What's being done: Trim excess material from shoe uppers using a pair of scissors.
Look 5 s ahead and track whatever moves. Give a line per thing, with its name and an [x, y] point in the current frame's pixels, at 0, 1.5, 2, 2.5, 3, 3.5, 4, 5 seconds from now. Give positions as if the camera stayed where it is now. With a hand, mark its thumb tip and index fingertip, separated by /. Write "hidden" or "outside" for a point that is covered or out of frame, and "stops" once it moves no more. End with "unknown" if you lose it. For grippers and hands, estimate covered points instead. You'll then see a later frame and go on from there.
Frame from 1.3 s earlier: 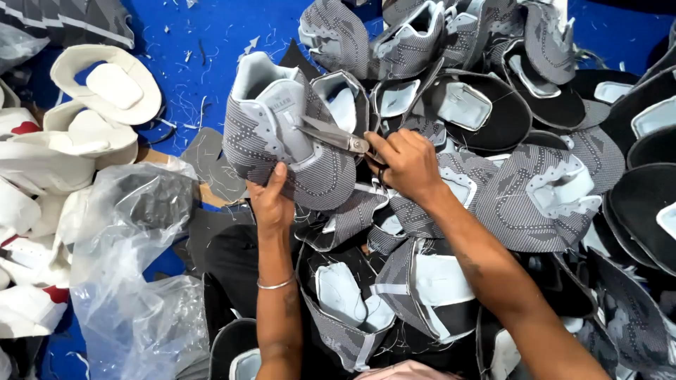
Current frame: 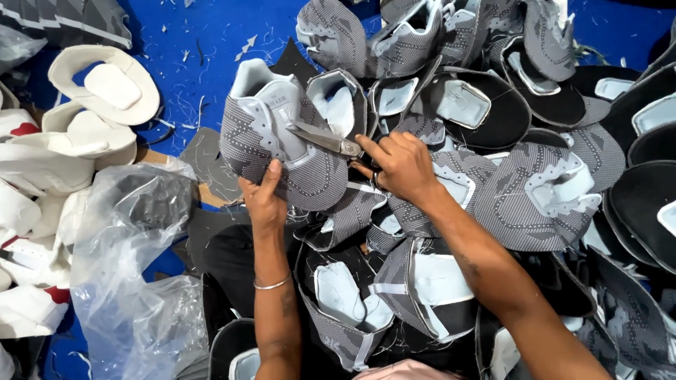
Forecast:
metal scissors: [343, 147] [345, 146] [349, 140] [418, 104] [412, 103] [419, 100] [428, 95] [435, 97]
grey knit shoe upper with black lining: [279, 137] [289, 140] [294, 139] [350, 145] [360, 152] [365, 152] [340, 140] [362, 129]
left hand: [275, 164]/[266, 145] [284, 162]/[277, 145] [291, 165]/[279, 144] [336, 171]/[334, 159] [346, 154]/[338, 130] [384, 212]/[352, 152] [350, 169]/[330, 150] [342, 167]/[347, 150]
right hand: [355, 167]/[360, 137] [362, 171]/[360, 139] [368, 163]/[366, 143] [393, 135]/[386, 121] [381, 143]/[381, 106] [382, 150]/[388, 101] [394, 135]/[394, 98] [409, 134]/[397, 110]

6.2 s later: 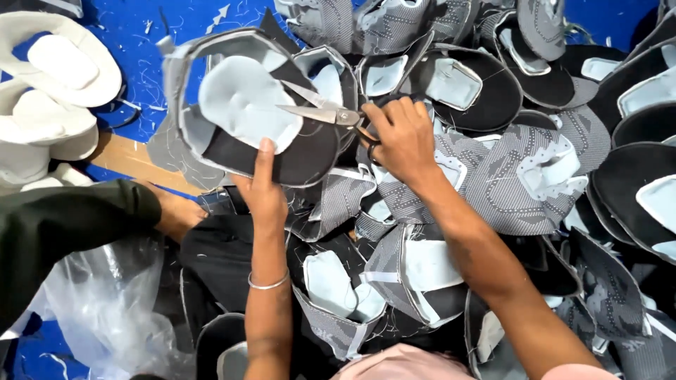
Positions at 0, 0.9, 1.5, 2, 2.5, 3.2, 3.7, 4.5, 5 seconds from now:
metal scissors: [340, 116] [335, 139] [329, 144] [325, 148] [325, 153] [321, 152] [327, 148] [328, 143] [387, 127]
grey knit shoe upper with black lining: [254, 108] [238, 113] [240, 111] [239, 109] [219, 113] [245, 110] [216, 113] [232, 108] [277, 124]
left hand: [265, 146]/[248, 128] [248, 150]/[236, 134] [246, 150]/[241, 133] [246, 150]/[237, 132] [238, 155]/[226, 139] [250, 152]/[244, 135] [252, 155]/[249, 139] [253, 153]/[254, 138] [273, 155]/[276, 152]
right hand: [358, 133]/[365, 106] [355, 156]/[362, 138] [355, 153]/[357, 138] [358, 154]/[353, 144] [343, 170]/[351, 152] [342, 162]/[349, 151] [343, 166]/[353, 151] [348, 162]/[358, 155] [362, 134]/[383, 113]

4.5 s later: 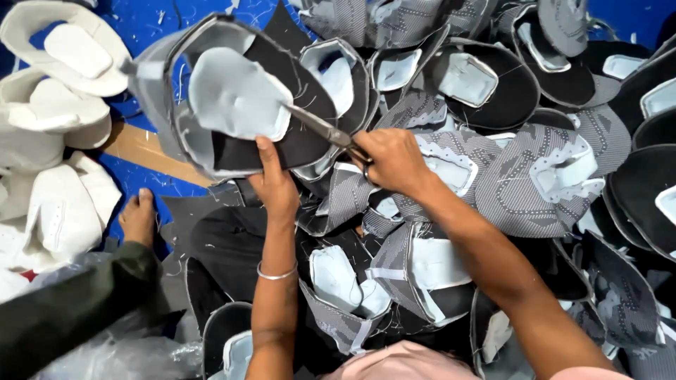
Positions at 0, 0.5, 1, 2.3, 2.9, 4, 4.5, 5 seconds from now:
metal scissors: [335, 135] [395, 119] [391, 82] [367, 90] [329, 142] [328, 132] stops
grey knit shoe upper with black lining: [239, 97] [283, 115] [339, 174] [281, 123] [255, 94] [274, 88] [277, 88] [286, 94]
left hand: [259, 143]/[260, 129] [279, 145]/[282, 142] [319, 148]/[289, 122] [263, 137]/[248, 129] [230, 139]/[231, 120] [238, 135]/[248, 118] [245, 137]/[255, 118] [254, 140]/[264, 130]
right hand: [354, 155]/[364, 148] [369, 126]/[391, 105] [367, 127]/[382, 100] [348, 153]/[354, 119] [345, 158]/[348, 134] [343, 152]/[351, 131] [341, 150]/[348, 125] [337, 147]/[350, 119]

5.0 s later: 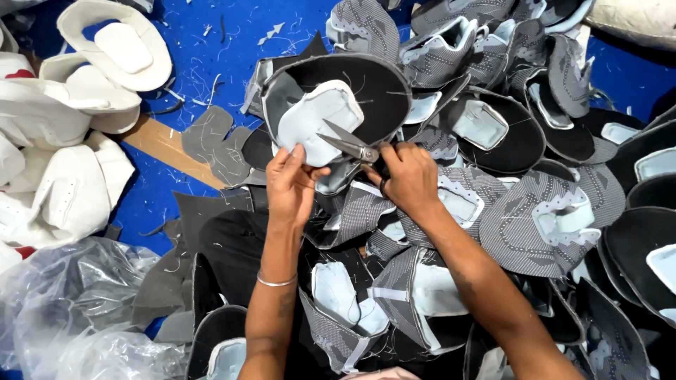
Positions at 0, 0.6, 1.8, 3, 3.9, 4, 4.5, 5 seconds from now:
metal scissors: [363, 152] [351, 161] [455, 116] [415, 122] [454, 105] [444, 112] [428, 114] [422, 135]
grey knit shoe upper with black lining: [333, 114] [323, 110] [370, 135] [355, 152] [317, 114] [345, 134] [355, 139] [328, 129]
left hand: [296, 149]/[306, 142] [275, 143]/[293, 140] [337, 157]/[344, 150] [340, 147]/[318, 125] [303, 151]/[306, 144] [312, 148]/[316, 134] [326, 153]/[335, 146] [310, 156]/[315, 146]
right hand: [366, 169]/[382, 145] [361, 178]/[372, 157] [396, 149]/[401, 125] [388, 159]/[380, 150] [434, 124]/[420, 117] [435, 124]/[412, 116] [405, 152]/[389, 127] [406, 139]/[415, 115]

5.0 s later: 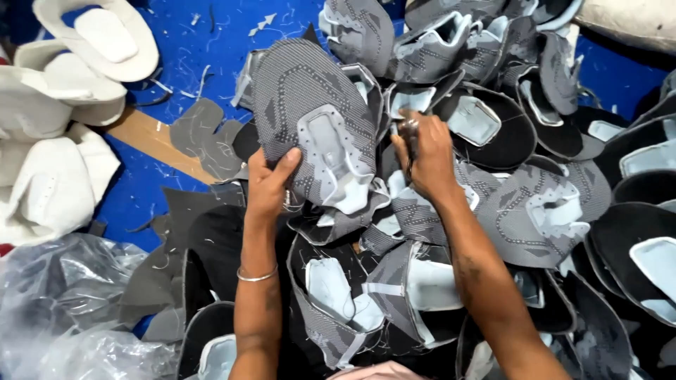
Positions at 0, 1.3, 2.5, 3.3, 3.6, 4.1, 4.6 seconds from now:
metal scissors: [409, 132] [370, 149] [416, 125] [404, 118] [349, 159] [349, 157] [414, 119]
grey knit shoe upper with black lining: [315, 127] [317, 144] [351, 142] [303, 115] [266, 141] [266, 142] [344, 114]
left hand: [297, 155]/[302, 144] [296, 156]/[300, 140] [330, 167]/[340, 160] [307, 170]/[307, 145] [264, 159]/[256, 138] [266, 156]/[258, 143] [349, 191]/[362, 171]
right hand: [393, 136]/[402, 112] [383, 170]/[384, 152] [402, 133]/[385, 135] [376, 148]/[385, 123] [367, 174]/[367, 148] [378, 164]/[370, 149] [394, 155]/[388, 120]

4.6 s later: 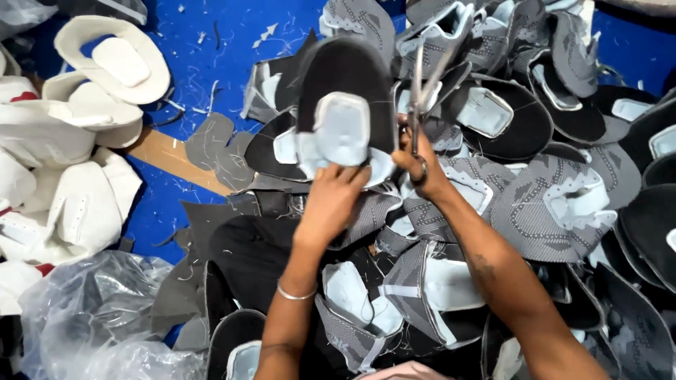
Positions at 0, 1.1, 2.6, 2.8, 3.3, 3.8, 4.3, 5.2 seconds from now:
metal scissors: [416, 114] [385, 191] [435, 106] [421, 113] [390, 123] [401, 128] [438, 120] [407, 120]
grey knit shoe upper with black lining: [345, 114] [326, 151] [352, 156] [364, 194] [358, 218] [368, 214] [369, 120] hidden
left hand: [355, 190]/[366, 170] [357, 174]/[355, 154] [310, 165]/[314, 165] [328, 186]/[333, 161] [317, 167]/[309, 129] [269, 146]/[256, 132] [330, 164]/[339, 156] unknown
right hand: [397, 153]/[391, 117] [361, 197]/[360, 170] [415, 131]/[409, 128] [388, 152]/[394, 134] [373, 178]/[375, 159] [390, 168]/[387, 151] [407, 133]/[413, 131] [378, 131]/[381, 126]

